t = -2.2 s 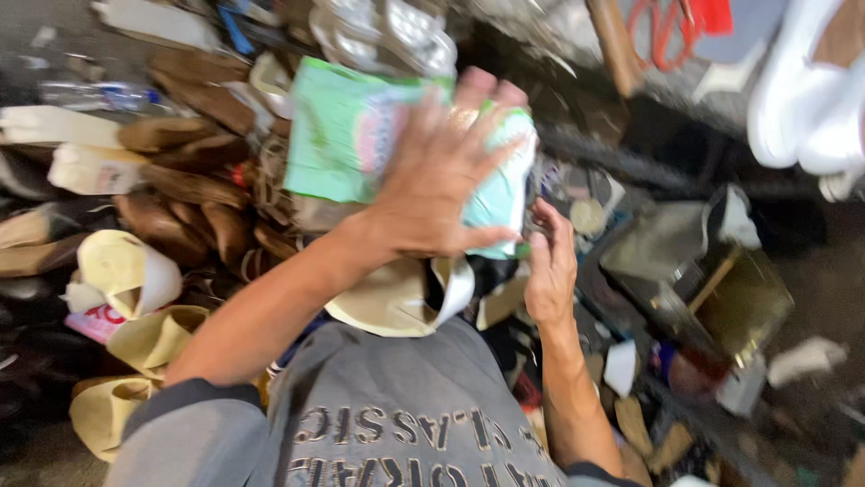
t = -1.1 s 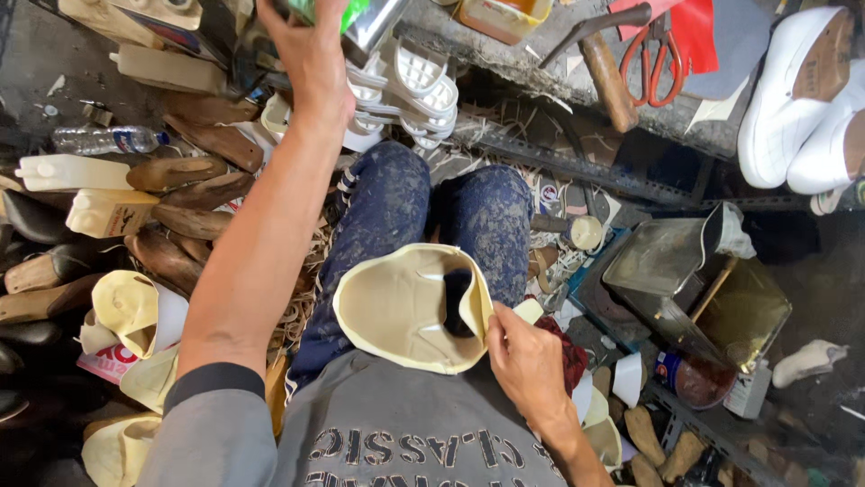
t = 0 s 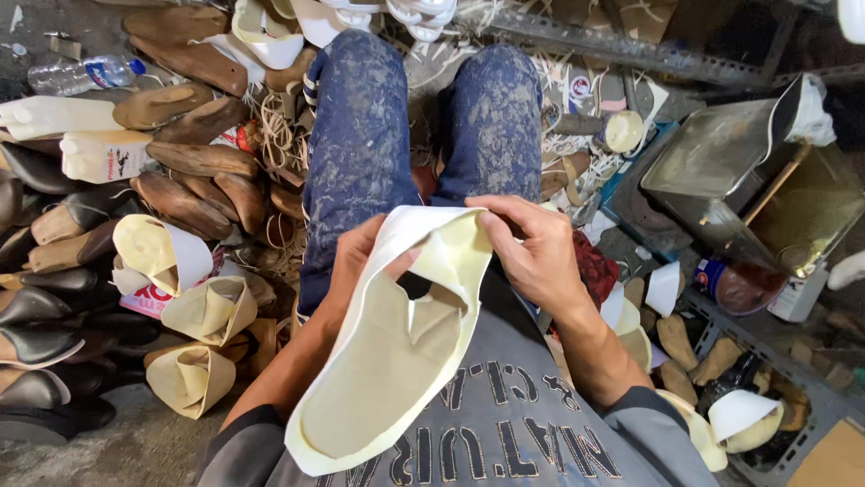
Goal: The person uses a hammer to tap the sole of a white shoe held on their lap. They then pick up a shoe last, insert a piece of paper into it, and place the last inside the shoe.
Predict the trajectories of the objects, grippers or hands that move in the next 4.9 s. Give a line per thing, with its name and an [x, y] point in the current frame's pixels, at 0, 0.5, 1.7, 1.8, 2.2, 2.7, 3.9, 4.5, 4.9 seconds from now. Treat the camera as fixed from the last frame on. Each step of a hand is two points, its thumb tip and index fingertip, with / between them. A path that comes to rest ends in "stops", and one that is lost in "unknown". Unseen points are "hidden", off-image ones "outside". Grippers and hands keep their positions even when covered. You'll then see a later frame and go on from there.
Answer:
white shoe upper with beige lining: [395, 331] [356, 302] [360, 205] [358, 203] [359, 202] [354, 204] [424, 281] [401, 316] [423, 328]
cream heel stiffener: hidden [517, 240] [390, 152] [390, 152] [391, 153] [381, 153] [437, 212] [414, 225] hidden
left hand: [422, 260]/[402, 262] [379, 244]/[373, 214] [361, 175]/[352, 148] [361, 175]/[354, 146] [361, 172]/[353, 141] [352, 178]/[346, 146] [392, 240]/[360, 194] [362, 225]/[364, 207] [368, 229]/[371, 235]
right hand: [484, 220]/[469, 212] [537, 212]/[530, 193] [398, 147]/[405, 137] [399, 147]/[404, 138] [398, 142]/[402, 134] [394, 150]/[413, 87] [435, 229]/[431, 152] [440, 269]/[445, 177] [410, 252]/[437, 233]

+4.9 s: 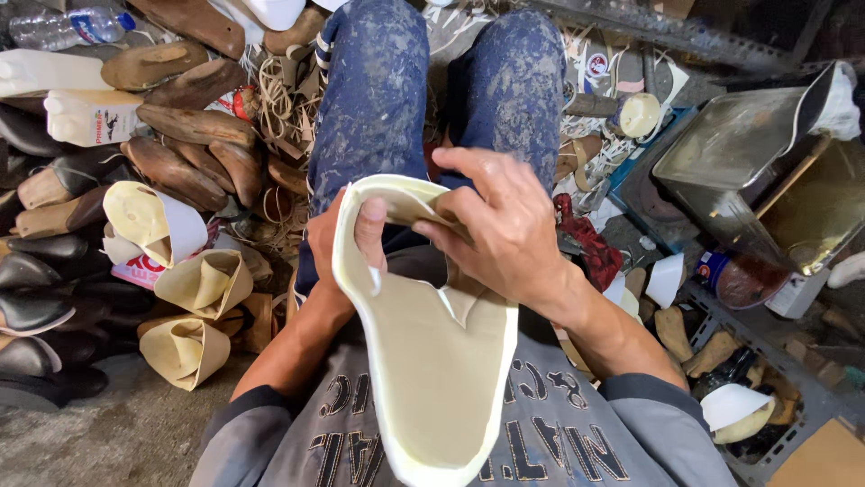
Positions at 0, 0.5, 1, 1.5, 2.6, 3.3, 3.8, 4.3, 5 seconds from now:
white shoe upper with beige lining: [430, 318] [439, 343] [436, 331] [399, 218] [444, 241] stops
metal tray covered with green wrappers: hidden hidden hidden hidden [163, 37] [442, 53] [442, 68] stops
green Mie Sedaap wrapper: hidden hidden hidden hidden outside [540, 76] [540, 11] [434, 19] [468, 42]
left hand: [373, 207]/[375, 214] [410, 229]/[407, 228] [388, 211]/[398, 214] [349, 139]/[347, 90] [30, 201]/outside [568, 115]/[549, 48] [505, 142]/[487, 123] [417, 79]/[426, 39] [433, 103]/[436, 100]
right hand: [418, 235]/[449, 215] [424, 230]/[420, 211] [443, 231]/[436, 198] [501, 207]/[502, 204] [576, 172]/[615, 124] [609, 146]/[594, 187] [562, 76]/[526, 101] [497, 167]/[525, 99] [513, 158]/[531, 70]

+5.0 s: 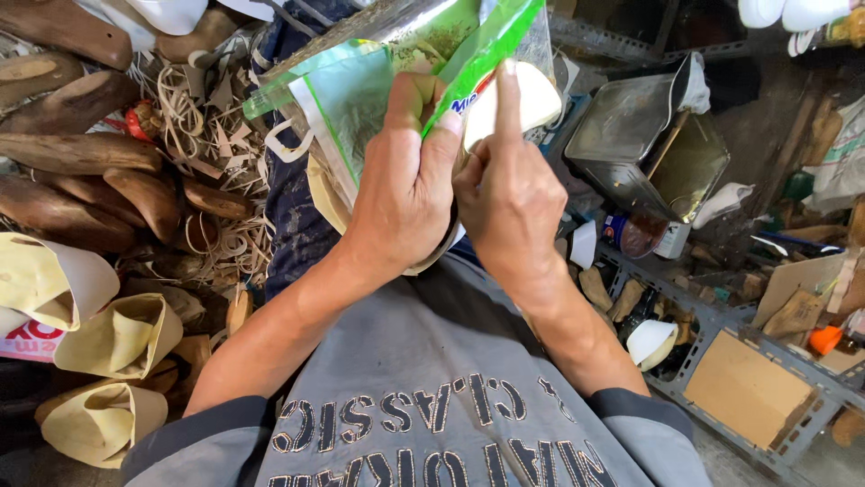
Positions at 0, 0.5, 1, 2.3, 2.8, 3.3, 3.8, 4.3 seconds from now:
white shoe upper with beige lining: [430, 257] [430, 257] [430, 257] [430, 257] [430, 257] [403, 201] [405, 193] [399, 170]
metal tray covered with green wrappers: [412, 74] [412, 74] [412, 74] [412, 74] [438, 96] outside outside outside
green Mie Sedaap wrapper: [480, 65] [451, 77] [491, 82] [554, 102] [514, 93] outside hidden hidden
cream half-round toe stiffener: [520, 101] [514, 112] [554, 113] [525, 200] [541, 216] hidden hidden hidden
left hand: [450, 122]/[447, 118] [434, 116]/[434, 87] [474, 133]/[462, 105] [539, 135]/[576, 87] [328, 25]/outside [13, 3]/outside unknown
right hand: [494, 162]/[518, 84] [499, 165]/[572, 106] [499, 140]/[510, 96] [494, 242]/[487, 221] [611, 135]/[562, 85] [453, 162]/[457, 114] [486, 168]/[476, 156] [495, 171]/[481, 160]

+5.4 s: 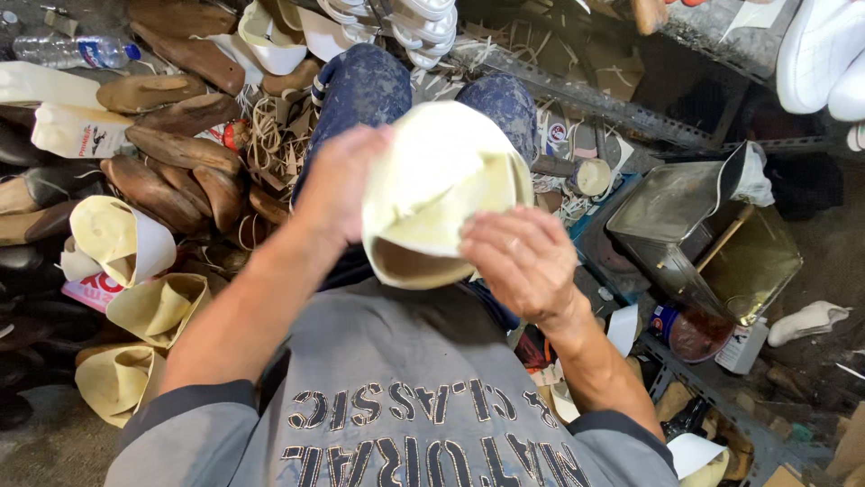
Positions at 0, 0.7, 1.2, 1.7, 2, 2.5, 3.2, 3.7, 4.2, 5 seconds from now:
white shoe upper with beige lining: [443, 196] [410, 198] [452, 183] [480, 229] [476, 224] [476, 223] [476, 211] [488, 208] [501, 201] [485, 182]
cream half-round toe stiffener: hidden [516, 238] [574, 250] [490, 175] [490, 181] [486, 184] [487, 178] [527, 171] [527, 168] hidden
left hand: [390, 144]/[398, 155] [388, 217]/[383, 195] [418, 205]/[422, 179] [454, 217]/[461, 202] [455, 220]/[456, 208] [457, 221]/[462, 209] [456, 180]/[441, 193] [527, 199]/[560, 116] [525, 192]/[550, 125] [461, 189]/[454, 146]
right hand: [460, 254]/[460, 251] [497, 241]/[516, 205] [615, 260]/[610, 258] [532, 180]/[535, 172] [536, 193]/[538, 182] [533, 200]/[533, 188] [556, 199]/[603, 149] [514, 233]/[516, 229] [525, 227]/[556, 196] [517, 201]/[546, 168]

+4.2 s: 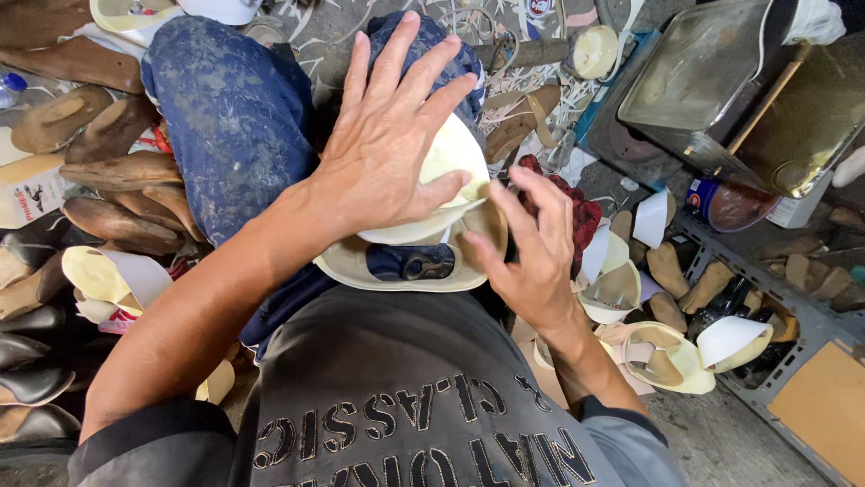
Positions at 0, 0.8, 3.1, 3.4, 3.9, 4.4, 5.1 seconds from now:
white shoe upper with beige lining: [426, 223] [406, 201] [390, 131] [436, 92] [447, 50] [306, 145] [315, 137]
brown wooden shoe last: hidden hidden hidden outside [282, 151] [380, 164] [350, 169]
left hand: [461, 190]/[471, 89] [375, 216]/[360, 146] unknown
right hand: [471, 234]/[498, 192] [452, 206]/[479, 153] [444, 237]/[459, 223] [511, 215]/[519, 212] [545, 248]/[579, 233] [405, 199]/[407, 154] [407, 187]/[400, 126]

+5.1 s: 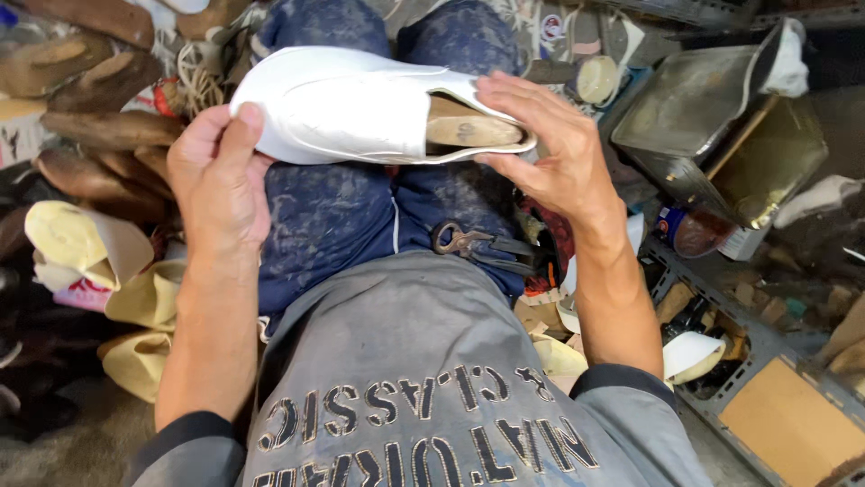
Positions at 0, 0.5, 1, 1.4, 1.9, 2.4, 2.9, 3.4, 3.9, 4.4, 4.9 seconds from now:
white shoe upper with beige lining: [378, 108] [409, 111] [425, 117] [422, 184] [345, 176] [339, 192] [303, 206] [353, 216] [330, 255] [372, 204] [352, 207]
brown wooden shoe last: [457, 126] [385, 158] [385, 158] [385, 158] [385, 158] [385, 158] [319, 156] [503, 46] hidden hidden hidden
left hand: [253, 116]/[254, 124] [155, 144]/[274, 136] [160, 166]/[286, 147] [337, 282]/[358, 211] [321, 313]/[325, 275] [143, 294]/[175, 210] [224, 220]/[215, 189] [263, 244]/[182, 191] [70, 123]/outside unknown
right hand: [476, 161]/[481, 102] [491, 165]/[503, 107] [509, 170]/[523, 114] [503, 281]/[538, 212] [425, 270]/[434, 200] [450, 235]/[408, 233] [425, 182]/[426, 104] [599, 61]/[595, 0] [433, 215]/[426, 161] [455, 224]/[458, 192] [466, 226]/[464, 184]

